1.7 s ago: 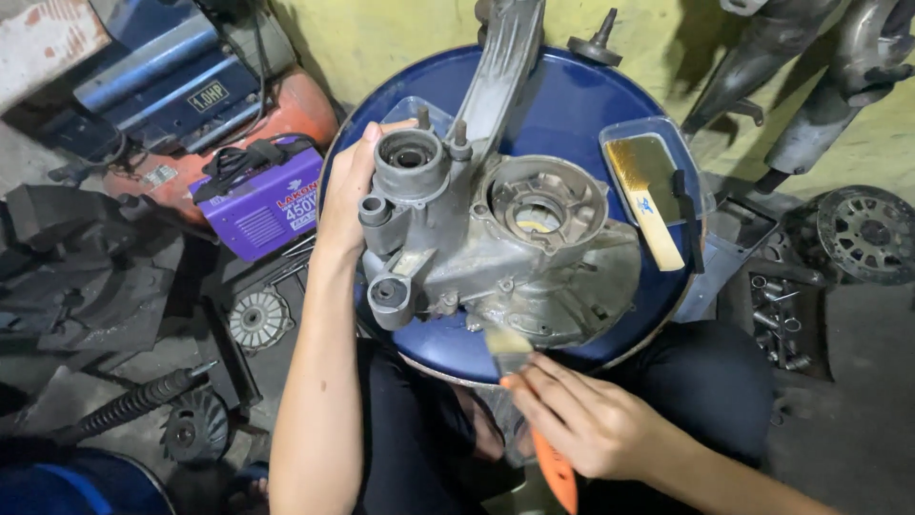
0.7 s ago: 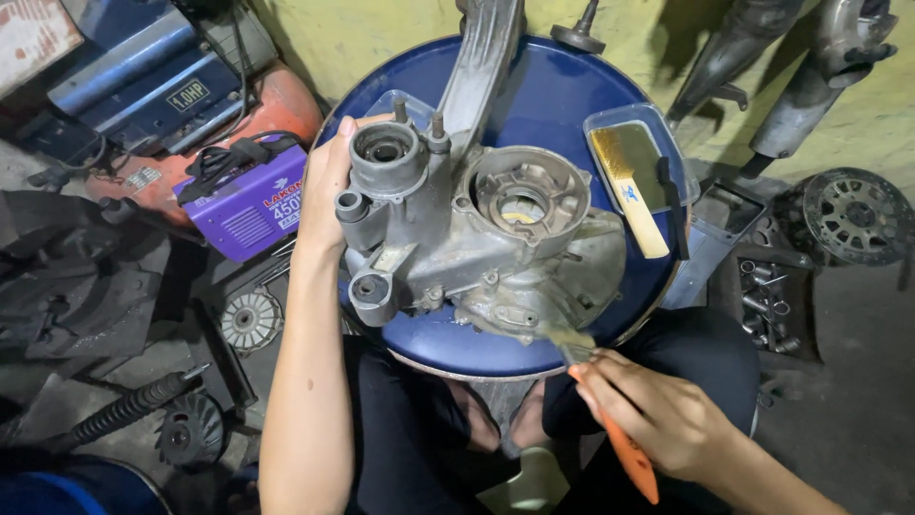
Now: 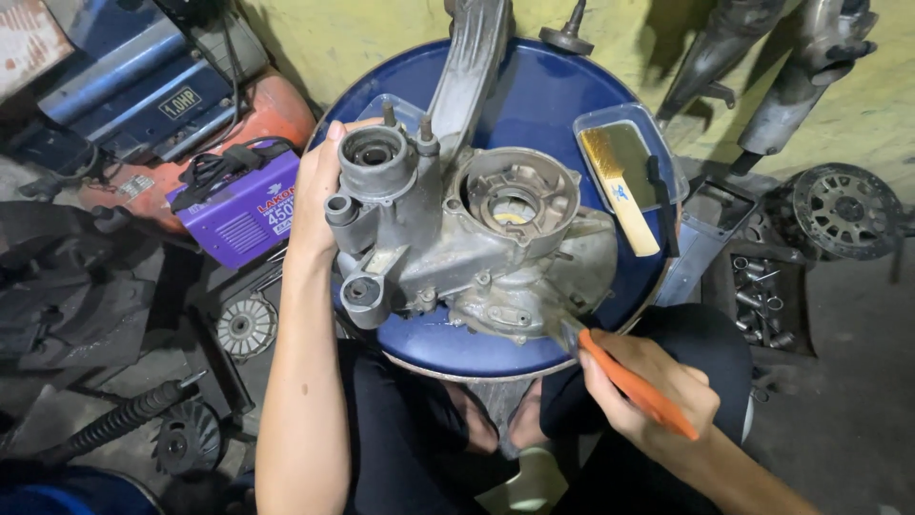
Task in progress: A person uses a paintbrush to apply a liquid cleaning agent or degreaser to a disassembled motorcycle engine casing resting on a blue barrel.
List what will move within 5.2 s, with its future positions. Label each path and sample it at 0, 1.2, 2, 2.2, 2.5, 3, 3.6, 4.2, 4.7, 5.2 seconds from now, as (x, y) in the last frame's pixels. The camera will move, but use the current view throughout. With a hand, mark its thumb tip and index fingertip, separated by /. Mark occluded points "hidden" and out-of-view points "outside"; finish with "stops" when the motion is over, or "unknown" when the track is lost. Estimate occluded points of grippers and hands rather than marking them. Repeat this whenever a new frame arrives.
orange-handled paintbrush: (612, 365) (579, 291) (573, 297) (601, 301) (556, 291) (593, 310) (561, 303) (548, 311) (529, 344) (488, 366)
right hand: (590, 344)/(596, 338) (544, 291)/(544, 275) (541, 295)/(537, 279) (581, 305)/(571, 290) (531, 294)/(521, 278) (574, 318)/(567, 298) (536, 302)/(527, 280) (520, 306)/(511, 290) (515, 332)/(501, 308) (470, 350)/(461, 327)

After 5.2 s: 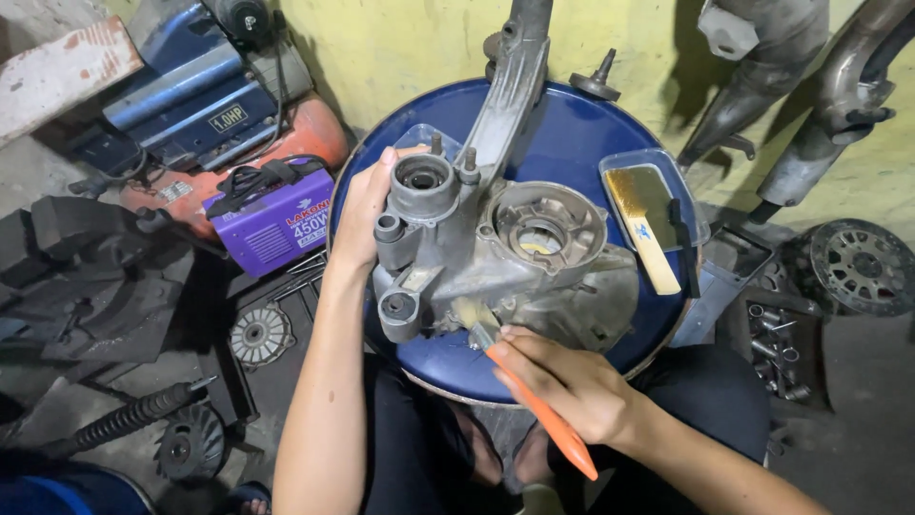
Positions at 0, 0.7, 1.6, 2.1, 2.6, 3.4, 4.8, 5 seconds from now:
orange-handled paintbrush: (520, 386) (521, 378) (522, 368) (509, 375) (569, 349) (571, 360) (555, 357) (580, 351)
right hand: (503, 371)/(498, 347) (498, 360)/(499, 339) (504, 349)/(498, 337) (492, 346)/(499, 365) (541, 328)/(543, 316) (545, 338)/(548, 325) (530, 344)/(531, 330) (553, 331)/(559, 323)

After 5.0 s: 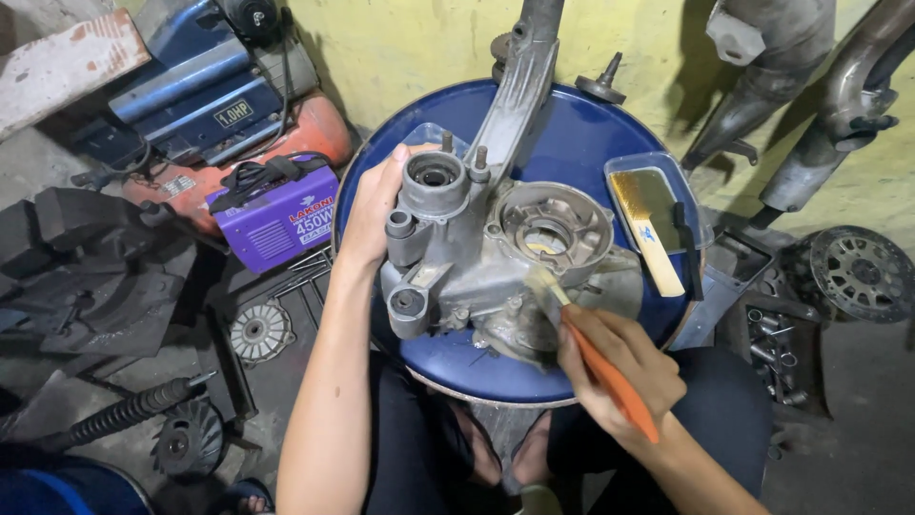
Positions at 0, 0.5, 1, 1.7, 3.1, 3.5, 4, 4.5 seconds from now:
orange-handled paintbrush: (589, 348) (529, 372) (554, 369) (535, 381) (557, 353) (575, 343) (589, 342) (592, 348)
right hand: (562, 327)/(568, 319) (504, 354)/(511, 340) (530, 353)/(534, 345) (511, 357)/(517, 344) (530, 337)/(531, 323) (546, 328)/(547, 316) (567, 326)/(568, 319) (561, 320)/(566, 310)

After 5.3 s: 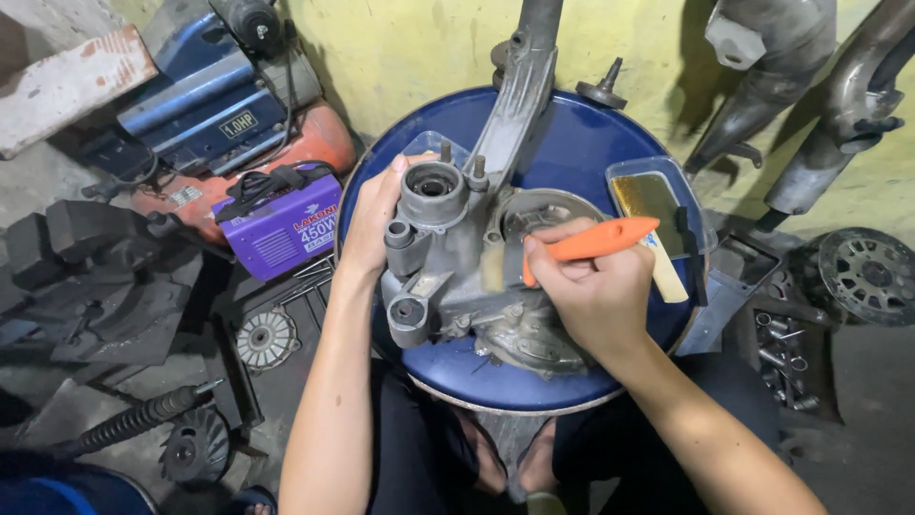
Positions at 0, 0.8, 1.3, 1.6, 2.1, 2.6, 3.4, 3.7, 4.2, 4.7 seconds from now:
orange-handled paintbrush: (560, 250) (572, 222) (574, 215) (567, 242) (581, 205) (551, 182) (555, 231) (532, 276) (533, 279) (509, 300)
right hand: (530, 237)/(538, 234) (550, 206)/(552, 200) (549, 203)/(552, 193) (538, 234)/(543, 225) (560, 191)/(559, 186) (523, 183)/(524, 187) (522, 217)/(529, 207) (498, 275)/(497, 270) (492, 277)/(491, 265) (488, 294)/(473, 282)

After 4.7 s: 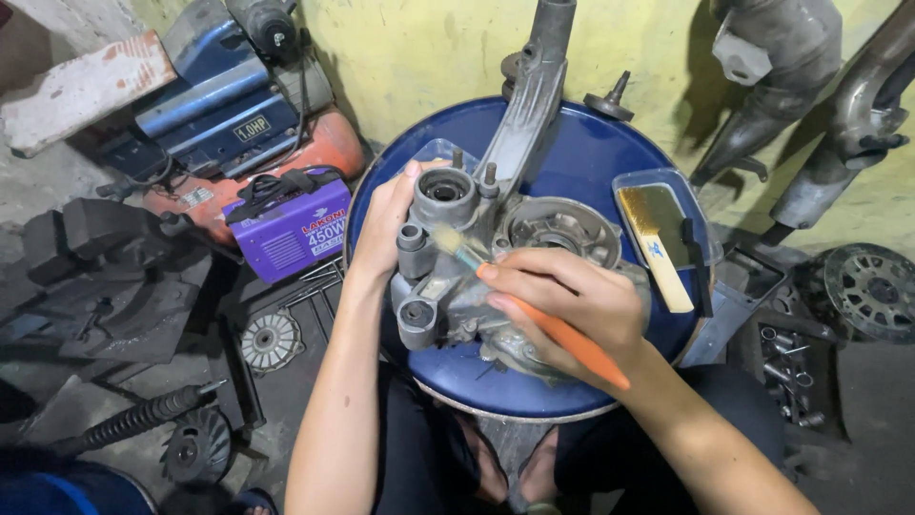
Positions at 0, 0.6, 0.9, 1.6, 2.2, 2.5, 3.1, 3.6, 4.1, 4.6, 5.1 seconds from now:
orange-handled paintbrush: (520, 302) (508, 309) (481, 343) (487, 337) (480, 338) (507, 318) (503, 324) (495, 329) (493, 328) (507, 318) (523, 312)
right hand: (500, 296)/(486, 283) (480, 301)/(468, 290) (454, 335)/(443, 327) (466, 331)/(452, 314) (458, 322)/(448, 312) (480, 307)/(466, 294) (492, 321)/(465, 306) (495, 320)/(456, 321) (487, 341)/(460, 321) (501, 333)/(473, 318) (511, 330)/(491, 320)

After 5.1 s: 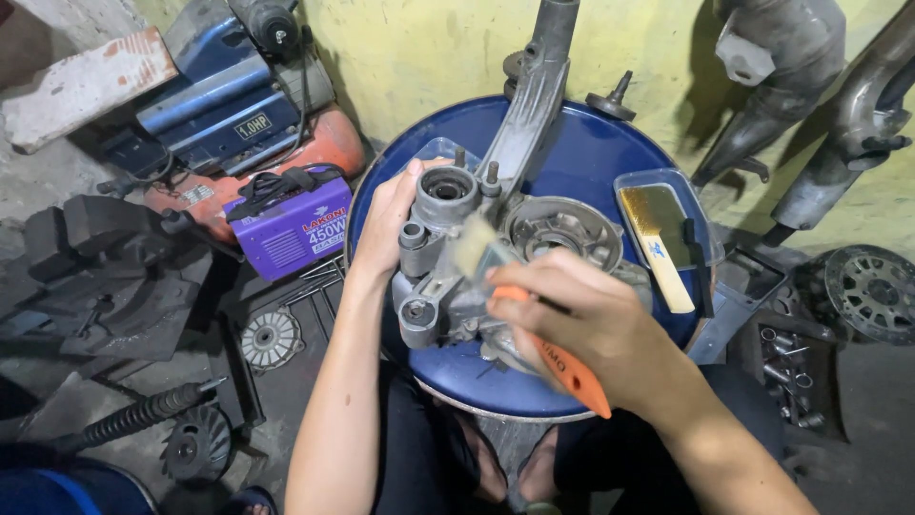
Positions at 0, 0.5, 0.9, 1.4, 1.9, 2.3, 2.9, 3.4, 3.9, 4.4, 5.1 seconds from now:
orange-handled paintbrush: (526, 312) (532, 335) (537, 327) (565, 285) (540, 315) (522, 342) (518, 355) (551, 305) (549, 309) (539, 326) (561, 277)
right hand: (514, 330)/(494, 320) (509, 337)/(503, 342) (507, 324)/(504, 320) (538, 287)/(528, 285) (515, 324)/(506, 322) (497, 335)/(486, 334) (493, 346)/(482, 346) (525, 308)/(514, 301) (523, 308)/(516, 306) (509, 320)/(500, 310) (535, 269)/(530, 259)

